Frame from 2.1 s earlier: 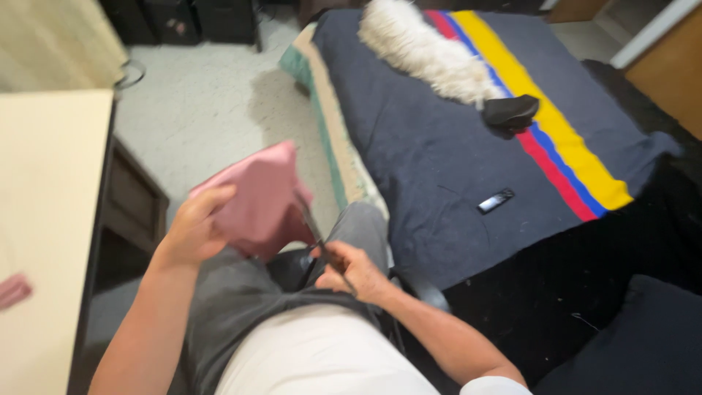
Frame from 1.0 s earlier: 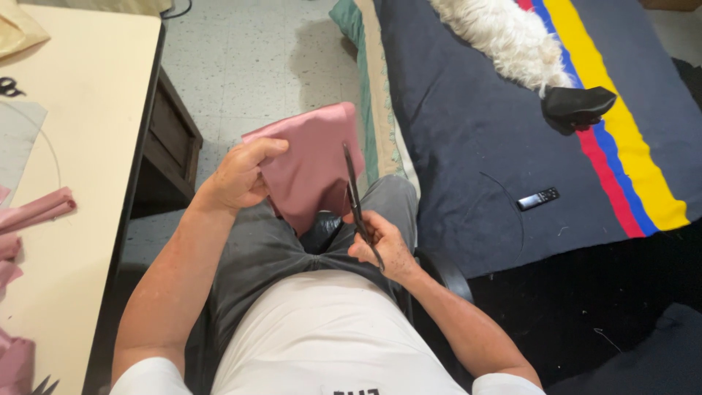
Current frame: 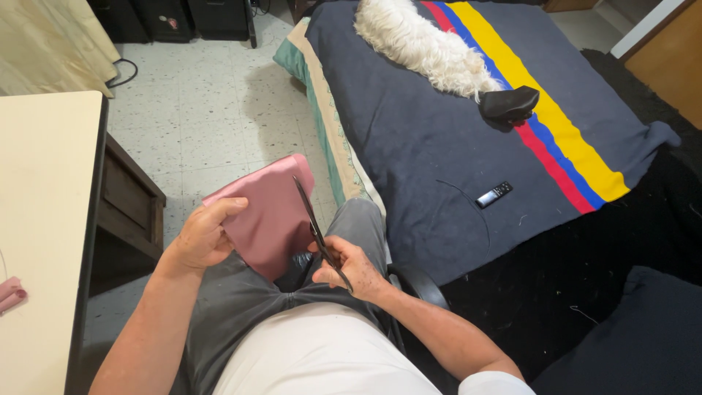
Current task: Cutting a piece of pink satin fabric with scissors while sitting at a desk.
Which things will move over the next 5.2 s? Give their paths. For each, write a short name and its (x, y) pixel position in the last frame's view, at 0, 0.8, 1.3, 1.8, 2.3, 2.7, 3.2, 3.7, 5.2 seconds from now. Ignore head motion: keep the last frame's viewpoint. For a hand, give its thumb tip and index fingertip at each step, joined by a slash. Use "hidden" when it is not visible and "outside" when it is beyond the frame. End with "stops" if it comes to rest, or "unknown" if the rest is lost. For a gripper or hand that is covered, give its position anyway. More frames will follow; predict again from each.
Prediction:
pink satin fabric piece: (267, 214) (262, 211) (260, 197) (261, 199) (268, 203) (268, 201) (270, 204) (277, 214) (250, 208)
left hand: (238, 202)/(253, 197) (229, 202)/(257, 188) (226, 186)/(251, 176) (229, 179)/(254, 170) (238, 183)/(264, 176) (239, 183)/(263, 176) (242, 186)/(266, 178) (250, 192)/(280, 185) (243, 174)/(248, 176)

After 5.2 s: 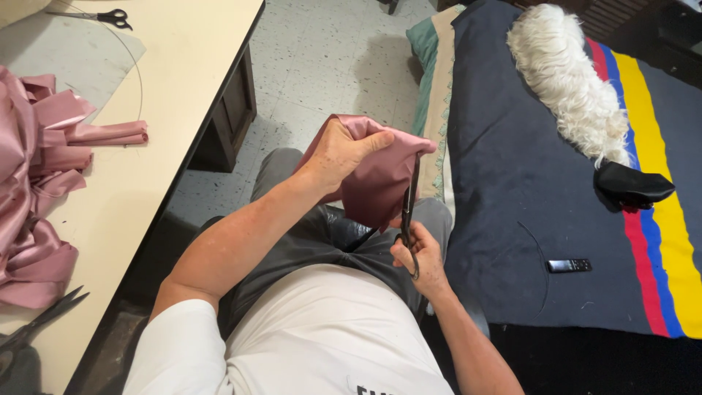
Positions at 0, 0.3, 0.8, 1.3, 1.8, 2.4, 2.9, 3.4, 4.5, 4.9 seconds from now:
pink satin fabric piece: (378, 170) (377, 169) (387, 174) (392, 156) (380, 170) (377, 167) (388, 159) (386, 145) (431, 191) (427, 205)
large metal tailor's scissors: (409, 214) (406, 218) (425, 221) (423, 218) (413, 213) (408, 215) (418, 220) (525, 242) (550, 278) (550, 278)
left hand: (391, 137)/(391, 140) (389, 140)/(389, 139) (391, 138)/(387, 143) (358, 108)/(396, 120) (380, 123)/(406, 130) (389, 135)/(389, 133) (385, 131)/(393, 125) (379, 126)/(385, 114) (408, 225)/(417, 218) (373, 208)/(385, 201)
right hand: (393, 246)/(394, 225) (390, 250)/(393, 227) (389, 254)/(392, 231) (400, 243)/(399, 223) (398, 241)/(395, 222) (394, 246)/(392, 224) (392, 250)/(393, 226) (497, 270)/(523, 256) (539, 172)/(459, 133) (569, 162)/(568, 141)

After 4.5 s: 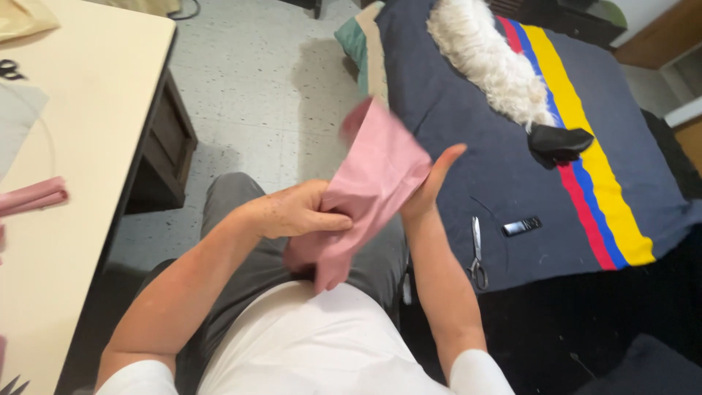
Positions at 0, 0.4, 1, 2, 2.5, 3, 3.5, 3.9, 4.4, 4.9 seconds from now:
pink satin fabric piece: (365, 187) (367, 200) (352, 190) (336, 211) (334, 213) (353, 197) (357, 156) (324, 168) (344, 162) (334, 160)
left hand: (347, 225)/(357, 216) (313, 216)/(326, 206) (285, 191)/(299, 176) (300, 199)/(305, 192) (294, 200)/(298, 193) (295, 190)/(304, 177) (339, 176)/(352, 176) (322, 131)/(336, 137) (352, 174)/(352, 124) (343, 167)/(337, 133)
right hand: (459, 147)/(381, 124) (485, 131)/(482, 112) (455, 194)/(460, 184) (420, 225)/(419, 220) (409, 243)/(422, 229) (467, 183)/(455, 182) unknown

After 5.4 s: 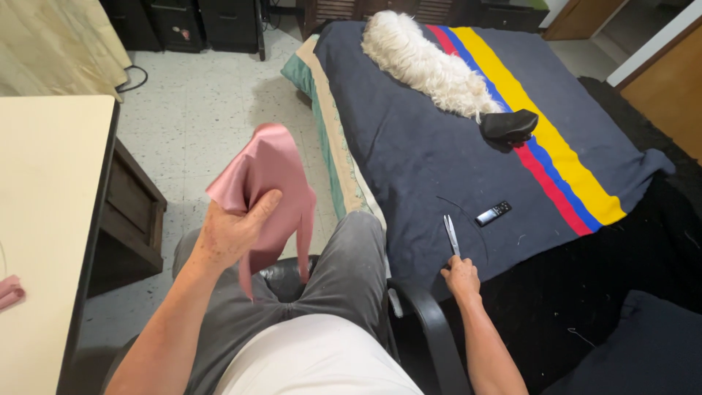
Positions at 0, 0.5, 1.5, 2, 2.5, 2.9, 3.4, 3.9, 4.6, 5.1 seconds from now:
pink satin fabric piece: (270, 181) (263, 189) (223, 166) (232, 173) (241, 174) (243, 176) (245, 179) (247, 182) (258, 189) (256, 190)
large metal tailor's scissors: (454, 244) (454, 245) (248, 280) (254, 264) (264, 242) (270, 239) (273, 240) (275, 240) (277, 231) (277, 233)
left hand: (277, 194)/(266, 162) (270, 195)/(258, 165) (224, 167)/(208, 132) (239, 178)/(222, 140) (250, 181)/(234, 147) (253, 183)/(237, 150) (255, 185)/(238, 153) (256, 187)/(241, 157) (266, 196)/(253, 165) (266, 196)/(260, 163)
right hand: (443, 271)/(451, 263) (447, 270)/(462, 256) (324, 311)/(300, 283) (299, 296)/(285, 266) (287, 274)/(286, 256) (283, 270)/(287, 255) (284, 268)/(289, 257) (286, 267)/(290, 257) (293, 257)/(291, 248) (291, 258)/(291, 250)

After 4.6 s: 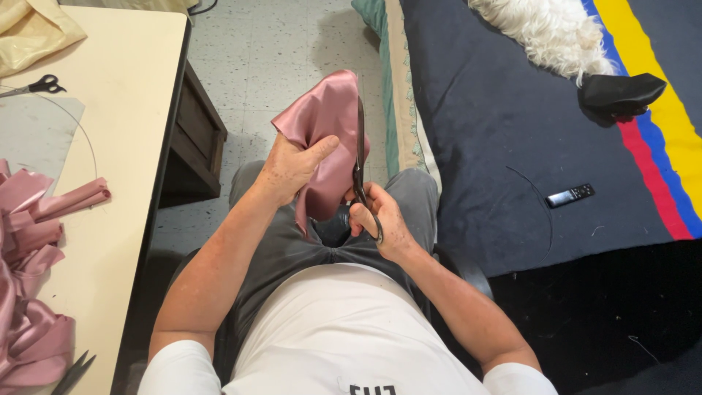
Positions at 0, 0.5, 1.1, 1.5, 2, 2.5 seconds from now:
pink satin fabric piece: (327, 132) (326, 132) (338, 151) (298, 119) (317, 131) (322, 136)
large metal tailor's scissors: (360, 176) (359, 177) (365, 187) (353, 191) (359, 188) (362, 186)
left hand: (334, 140)/(324, 105) (335, 140)/(333, 103) (287, 130)/(340, 116) (265, 99)/(291, 89) (292, 101)/(311, 90) (301, 106)/(320, 100)
right hand: (354, 208)/(350, 199) (351, 209)/(350, 201) (357, 234)/(356, 209) (342, 230)/(348, 212) (346, 222)/(351, 206) (348, 218)/(353, 202)

